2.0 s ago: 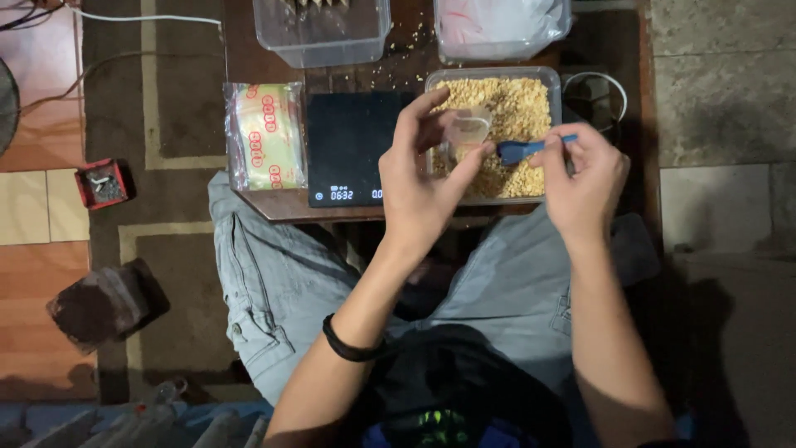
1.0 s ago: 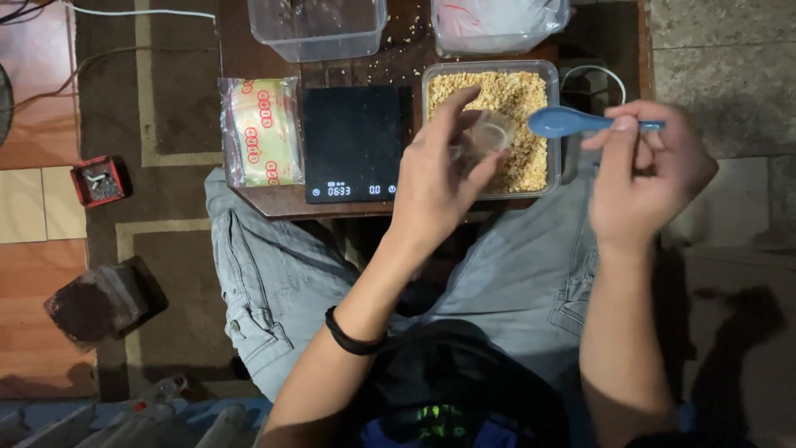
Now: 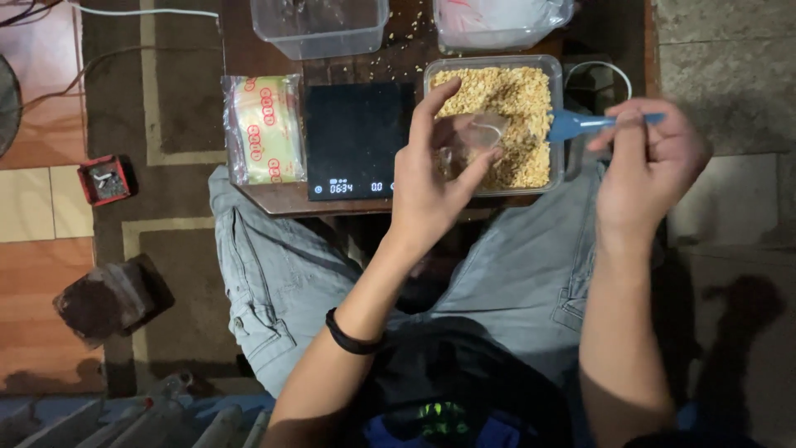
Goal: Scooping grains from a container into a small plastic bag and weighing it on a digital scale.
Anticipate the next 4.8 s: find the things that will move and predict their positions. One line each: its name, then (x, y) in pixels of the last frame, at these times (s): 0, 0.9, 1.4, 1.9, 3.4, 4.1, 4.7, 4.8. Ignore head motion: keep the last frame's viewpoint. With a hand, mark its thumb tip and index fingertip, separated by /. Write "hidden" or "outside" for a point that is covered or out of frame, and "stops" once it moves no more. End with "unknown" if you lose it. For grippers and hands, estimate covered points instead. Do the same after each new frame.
blue plastic spoon: (597, 122) (544, 129) (596, 106) (573, 103) (591, 109) (547, 150) (559, 140) (560, 139)
small clear zip bag: (474, 142) (466, 136) (485, 140) (465, 127) (480, 141) (462, 134) (470, 142) (471, 143)
left hand: (496, 162)/(456, 84) (491, 153)/(444, 76) (497, 163)/(476, 77) (489, 143)/(447, 70) (507, 162)/(467, 80) (486, 144)/(439, 77) (494, 160)/(451, 87) (499, 161)/(454, 84)
right hand: (626, 118)/(616, 115) (561, 128)/(555, 123) (625, 101)/(620, 95) (597, 107)/(591, 94) (626, 104)/(615, 103) (569, 143)/(560, 140) (583, 136)/(574, 131) (587, 135)/(577, 133)

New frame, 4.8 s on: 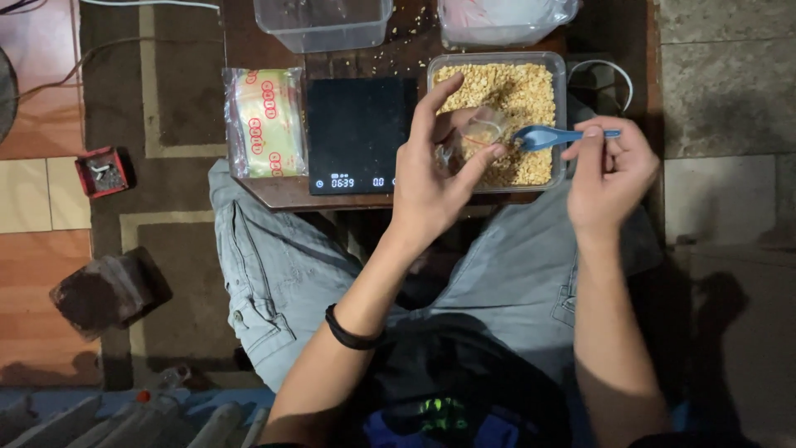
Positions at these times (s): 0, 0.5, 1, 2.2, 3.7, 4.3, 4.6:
blue plastic spoon: (563, 136) (557, 125) (540, 133) (542, 141) (535, 140) (584, 116) (575, 116)
right hand: (591, 132)/(582, 130) (589, 119)/(574, 107) (557, 131)/(550, 128) (562, 138)/(556, 133) (548, 138)/(542, 132) (613, 112)/(604, 107) (606, 119)/(602, 108)

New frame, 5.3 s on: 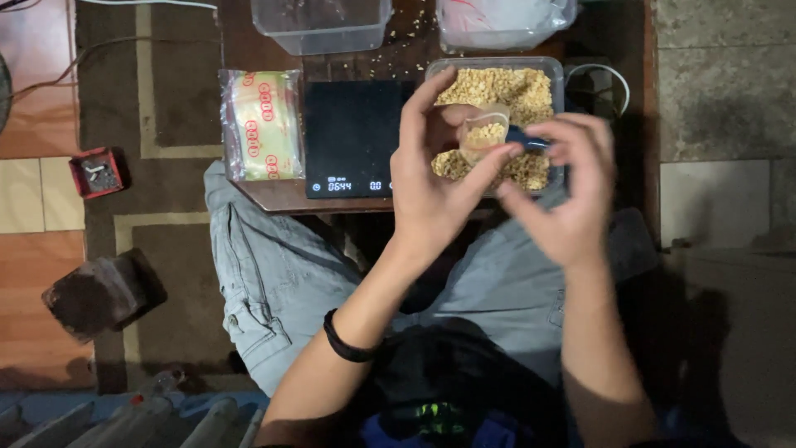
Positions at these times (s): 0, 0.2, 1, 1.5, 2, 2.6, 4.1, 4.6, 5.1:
blue plastic spoon: (540, 142) (535, 140) (521, 133) stops
small clear zip bag: (483, 136) (504, 145) (497, 160) (554, 151) (525, 135) (516, 131) (509, 130) (539, 129) (510, 161)
left hand: (515, 157)/(447, 73) (530, 184)/(472, 90) (512, 185)/(484, 153) (415, 268)/(387, 213) unknown
right hand: (499, 181)/(531, 127) (505, 173)/(521, 135) (524, 137)/(514, 140) (586, 123)/(558, 123) (496, 134)/(507, 121) (498, 130)/(504, 111) (531, 124)/(506, 113) (563, 123)/(546, 108) (537, 149)/(509, 145)

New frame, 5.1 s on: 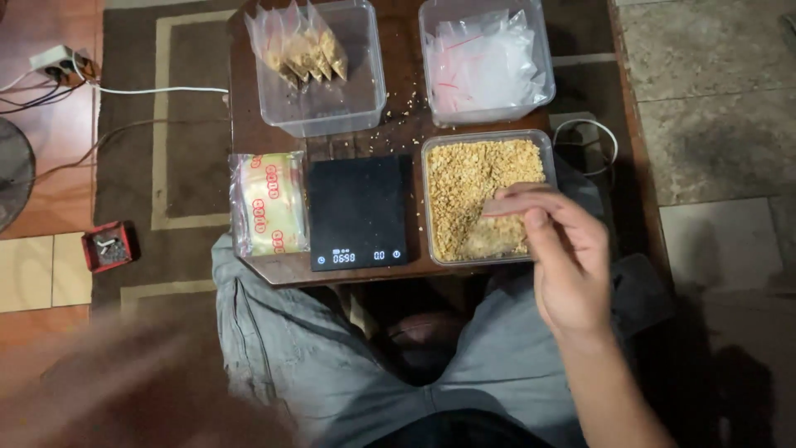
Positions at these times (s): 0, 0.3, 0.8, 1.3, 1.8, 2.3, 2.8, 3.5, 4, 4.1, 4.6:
small clear zip bag: (502, 227) (501, 246) (498, 232) (534, 204) (522, 202) (518, 207) (521, 202) (533, 202) (510, 194) (512, 199) (500, 199)
left hand: (371, 336)/(317, 267) (511, 274)/(485, 246) (506, 266)/(483, 252) (465, 256)/(450, 218) (466, 263)/(455, 229) (479, 219)/(492, 165) (475, 219)/(500, 162) (489, 225)/(481, 196) (488, 205)/(486, 211) (485, 210)/(482, 215) (493, 230)/(480, 169)
right hand: (526, 215)/(500, 212) (531, 232)/(513, 207) (494, 246)/(500, 212) (522, 215)/(542, 189) (523, 218)/(533, 188) (517, 222)/(515, 184) (519, 217)/(523, 182) (536, 215)/(543, 195) (509, 201)/(503, 182) (524, 194)/(504, 183) (520, 196)/(504, 193)

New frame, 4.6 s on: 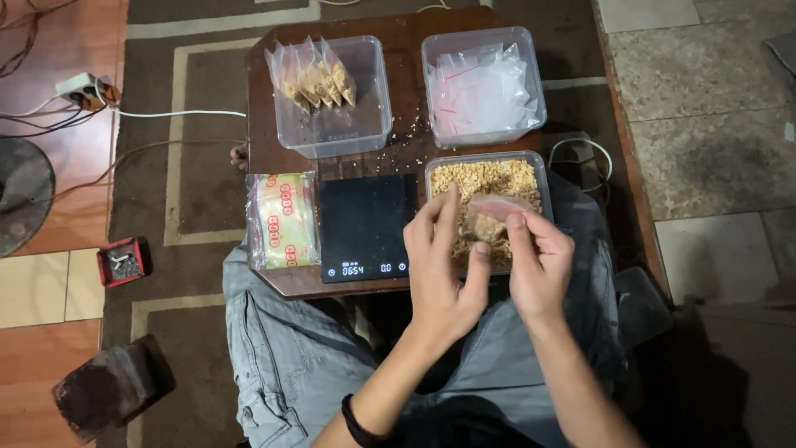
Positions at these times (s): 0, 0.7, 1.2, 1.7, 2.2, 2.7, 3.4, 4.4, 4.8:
small clear zip bag: (493, 220) (498, 238) (487, 227) (445, 193) hidden hidden hidden hidden hidden
left hand: (487, 248)/(474, 192) (512, 271)/(483, 229) (490, 242)/(478, 228) (426, 188)/(423, 189) (345, 69)/(337, 70) (356, 72)/(335, 42) (364, 109)/(351, 112) (360, 106)/(346, 108) (364, 83)/(359, 68)
right hand: (511, 217)/(497, 215) (494, 216)/(494, 223) (494, 216)/(494, 199) (527, 186)/(532, 173) (576, 247)/(576, 237) (590, 241)/(593, 231) (381, 157)/(374, 141) (476, 96)/(485, 72) (484, 89)/(491, 52)

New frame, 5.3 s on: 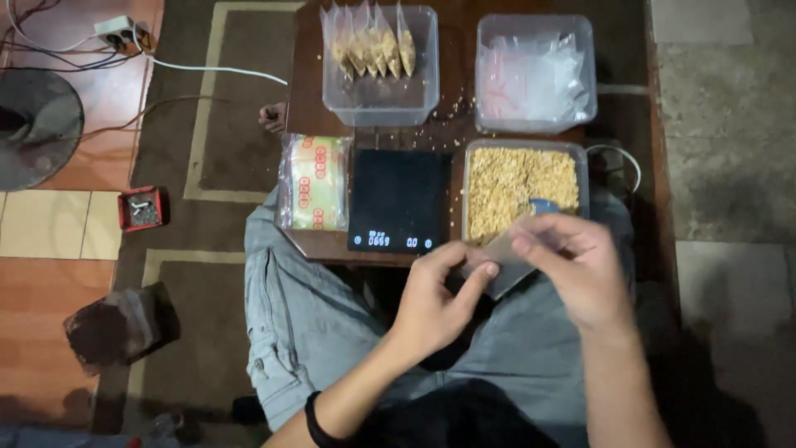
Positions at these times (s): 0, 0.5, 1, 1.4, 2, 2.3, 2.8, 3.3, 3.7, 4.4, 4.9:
blue plastic spoon: (551, 209) (551, 209) (551, 209) (551, 209) (551, 209) (551, 209) (551, 209) (551, 209) (566, 219) (578, 185) (508, 180)
small clear zip bag: (504, 259) (479, 304) (501, 320) (487, 318) (469, 314) (479, 317) (476, 303) (490, 315) (465, 310) (454, 303) (454, 304)
left hand: (495, 273)/(489, 261) (477, 318)/(475, 291) (480, 343)/(479, 330) (491, 348)/(472, 334) (498, 333)/(474, 291) (491, 325)/(485, 283) (431, 283)/(434, 313) (496, 330)/(498, 286) (495, 325)/(479, 289) (482, 323)/(461, 283) (476, 319)/(460, 283)
right hand: (506, 239)/(513, 229) (487, 278)/(491, 277) (485, 300)/(482, 288) (489, 317)/(476, 302) (493, 332)/(501, 299) (472, 326)/(482, 327) (520, 307)/(524, 319) (483, 327)/(492, 332) (582, 233)/(607, 219) (580, 208)/(567, 201) (511, 209)/(494, 193)

